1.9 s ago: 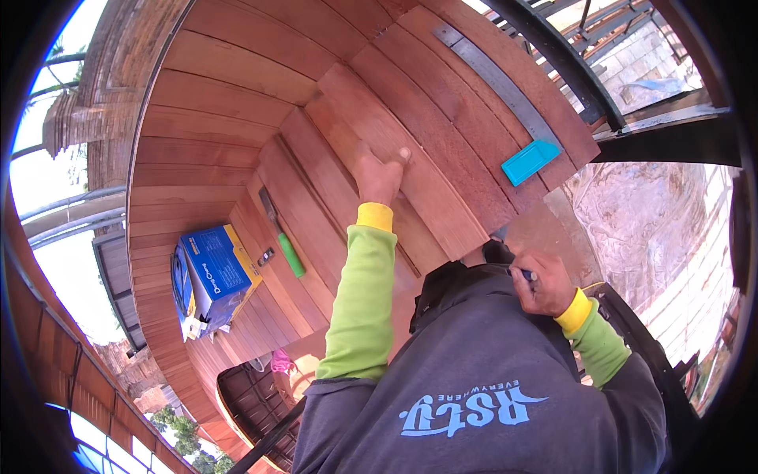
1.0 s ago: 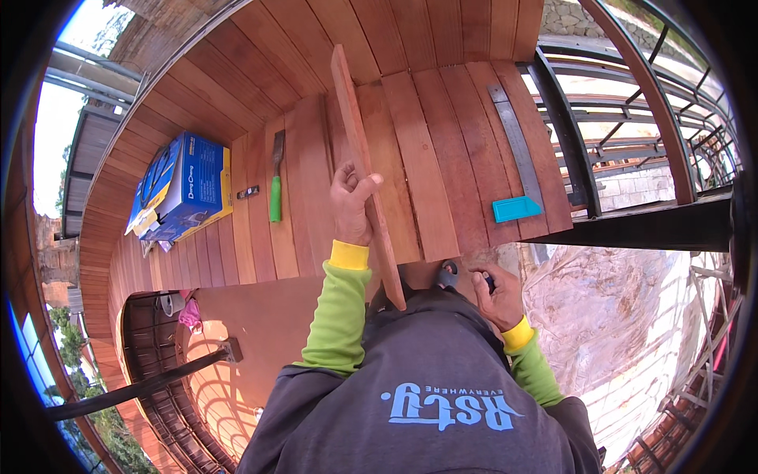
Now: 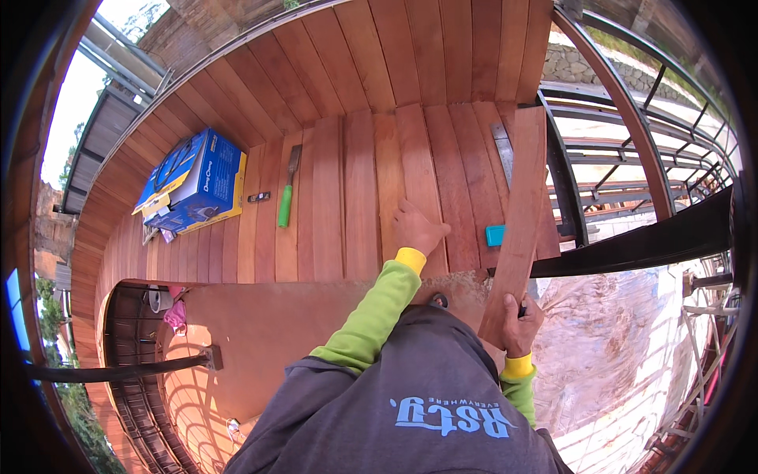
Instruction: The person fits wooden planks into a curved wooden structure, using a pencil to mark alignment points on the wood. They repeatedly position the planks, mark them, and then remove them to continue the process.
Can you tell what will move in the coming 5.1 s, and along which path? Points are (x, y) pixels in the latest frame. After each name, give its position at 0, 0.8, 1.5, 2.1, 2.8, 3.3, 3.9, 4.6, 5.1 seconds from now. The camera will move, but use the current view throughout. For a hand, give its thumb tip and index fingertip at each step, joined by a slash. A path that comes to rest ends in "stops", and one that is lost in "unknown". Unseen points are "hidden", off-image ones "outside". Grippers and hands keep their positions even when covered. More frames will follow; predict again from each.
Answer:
long reddish wooden plank: (521, 223) (525, 217) (515, 268) (457, 225) (436, 216) (420, 198) (418, 189) stops
long reddish wooden plank: (420, 185) (331, 213) (423, 191) (415, 181) (410, 136) (410, 136) hidden hidden hidden
blue carpenter's pencil: (521, 310) (523, 313) (475, 357) (466, 316) (465, 291) (455, 304) (450, 290) (442, 289) (442, 292)
left hand: (439, 227)/(408, 205) (285, 215)/(306, 179) (428, 199)/(440, 167) (431, 278)/(442, 228) (425, 196)/(429, 201) (409, 177)/(412, 183) (408, 164)/(405, 172) (408, 165)/(396, 165) (407, 165)/(396, 165)
right hand: (509, 295)/(511, 305) (510, 298)/(514, 310) (469, 336)/(471, 354) (451, 299)/(456, 311) (449, 278)/(448, 288) (444, 290)/(441, 299) (440, 275)/(438, 281) (432, 273)/(435, 288) (433, 278)/(434, 286)

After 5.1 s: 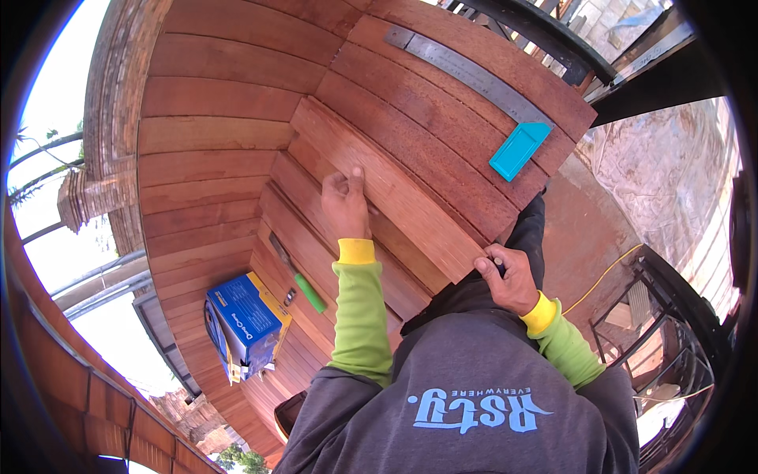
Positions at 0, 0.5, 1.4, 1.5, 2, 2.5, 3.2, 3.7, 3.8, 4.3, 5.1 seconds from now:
blue carpenter's pencil: (499, 265) (499, 265) (490, 275) (493, 273) (490, 275) (490, 274) (492, 274) (493, 272) (495, 272) (495, 272) (383, 114)
left hand: (356, 168)/(350, 173) (356, 167)/(350, 175) (351, 166)/(344, 177) (351, 167)/(344, 177) (351, 168)/(344, 179) (352, 169)/(345, 180) (354, 169)/(345, 178) (359, 170)/(320, 163) (360, 170)/(313, 151) (367, 170)/(329, 137) (372, 172)/(336, 140)
right hand: (478, 261)/(487, 264) (477, 261)/(484, 265) (468, 270)/(474, 273) (470, 268)/(474, 272) (468, 269)/(473, 273) (468, 269)/(475, 275) (470, 267)/(476, 275) (472, 267)/(481, 276) (473, 268)/(481, 276) (476, 267)/(482, 276) (379, 74)/(381, 100)

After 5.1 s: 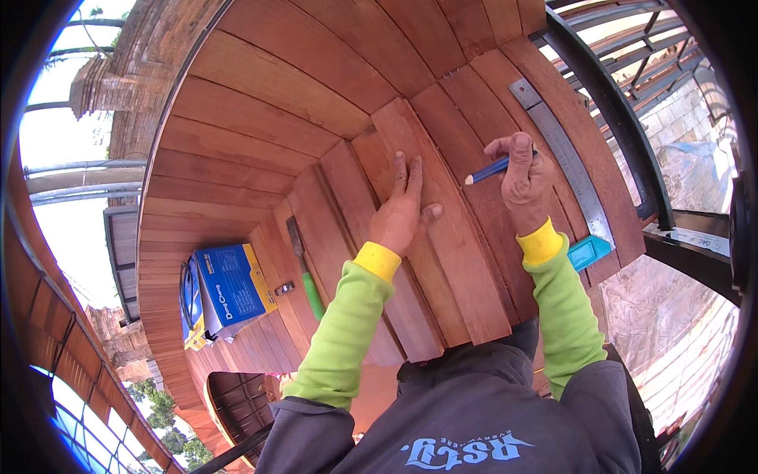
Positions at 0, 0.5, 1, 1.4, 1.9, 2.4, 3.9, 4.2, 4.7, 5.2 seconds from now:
blue carpenter's pencil: (493, 169) (431, 98) (420, 90) (431, 107) (416, 86) (414, 78) (434, 117) (466, 167) (418, 88) (500, 246)
right hand: (516, 134)/(492, 152) (425, 94)/(423, 97) (413, 85)/(419, 92) (421, 105)/(434, 116) (409, 81)/(419, 93) (402, 75)/(416, 86) (427, 117)/(439, 125) (455, 169)/(466, 178) (408, 89)/(419, 99) (491, 247)/(493, 243)

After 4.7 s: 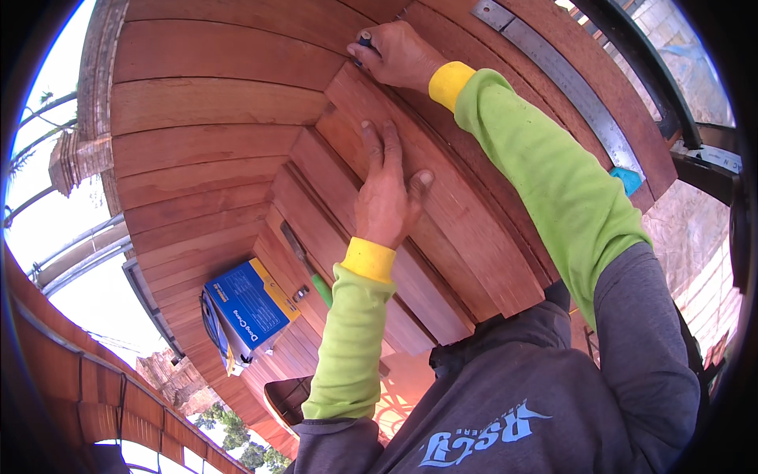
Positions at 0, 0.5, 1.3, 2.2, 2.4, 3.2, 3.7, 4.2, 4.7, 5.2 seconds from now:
blue carpenter's pencil: (364, 46) (509, 204) (519, 216) (494, 180) (495, 183) (462, 148) (468, 144) (364, 45) (343, 32) (448, 119)
right hand: (351, 51)/(369, 57) (498, 207)/(500, 202) (509, 222)/(511, 217) (484, 185)/(496, 190) (484, 188)/(492, 189) (453, 150)/(466, 156) (455, 147)/(469, 154) (350, 51)/(370, 54) (333, 43)/(353, 45) (435, 128)/(453, 133)

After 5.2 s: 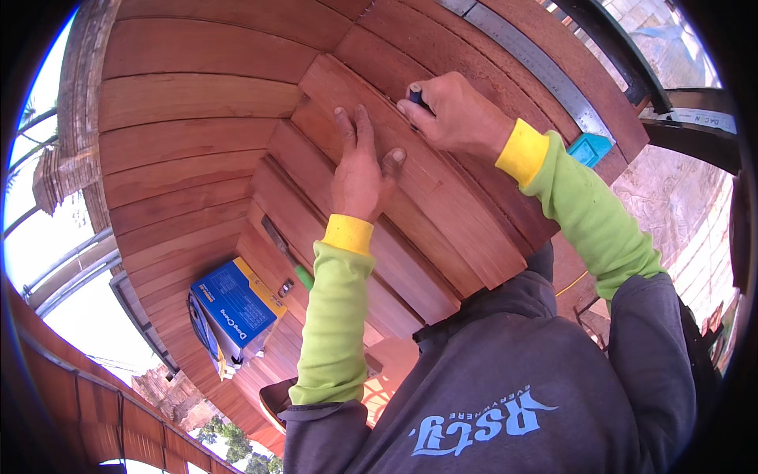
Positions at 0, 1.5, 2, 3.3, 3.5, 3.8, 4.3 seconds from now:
long reddish wooden plank: (417, 169) (443, 248) (555, 187) (503, 180) (501, 171) (501, 178) (502, 179)
long reddish wooden plank: hidden (420, 253) (420, 253) (409, 236) (417, 227) (414, 193) (413, 182)
blue carpenter's pencil: (416, 98) (590, 275) (626, 227) (563, 226) (564, 218) stops
left hand: (399, 152)/(357, 108) (384, 174)/(362, 169) (518, 220)/(447, 231) (425, 258)/(451, 254) (462, 252)/(467, 249) (490, 230)/(460, 216) (504, 234)/(461, 230)
right hand: (403, 107)/(422, 112) (569, 287)/(571, 275) (610, 232)/(597, 234) (546, 233)/(557, 242) (545, 227)/(558, 231) (548, 228)/(560, 232) (552, 228)/(563, 232)

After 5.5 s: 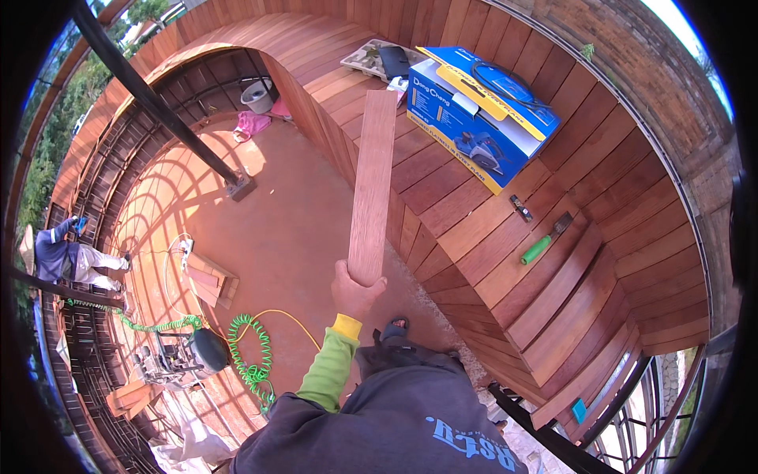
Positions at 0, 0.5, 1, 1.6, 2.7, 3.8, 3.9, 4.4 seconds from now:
long reddish wooden plank: (372, 185) (368, 207) (365, 200) (305, 102) (313, 67) stops
left hand: (385, 280)/(355, 267) (388, 284)/(357, 278) (372, 271)/(348, 267) (305, 159)/(290, 155) (365, 263)/(356, 264) (459, 390)/(441, 393) (453, 391)/(438, 396) (412, 392)/(389, 386)
right hand: (506, 422)/(490, 424) (479, 399)/(483, 402) (479, 397)/(484, 396) (465, 383)/(466, 388) (441, 395)/(437, 398) (441, 369)/(438, 368) (439, 371)/(436, 370) (399, 386)/(393, 385)

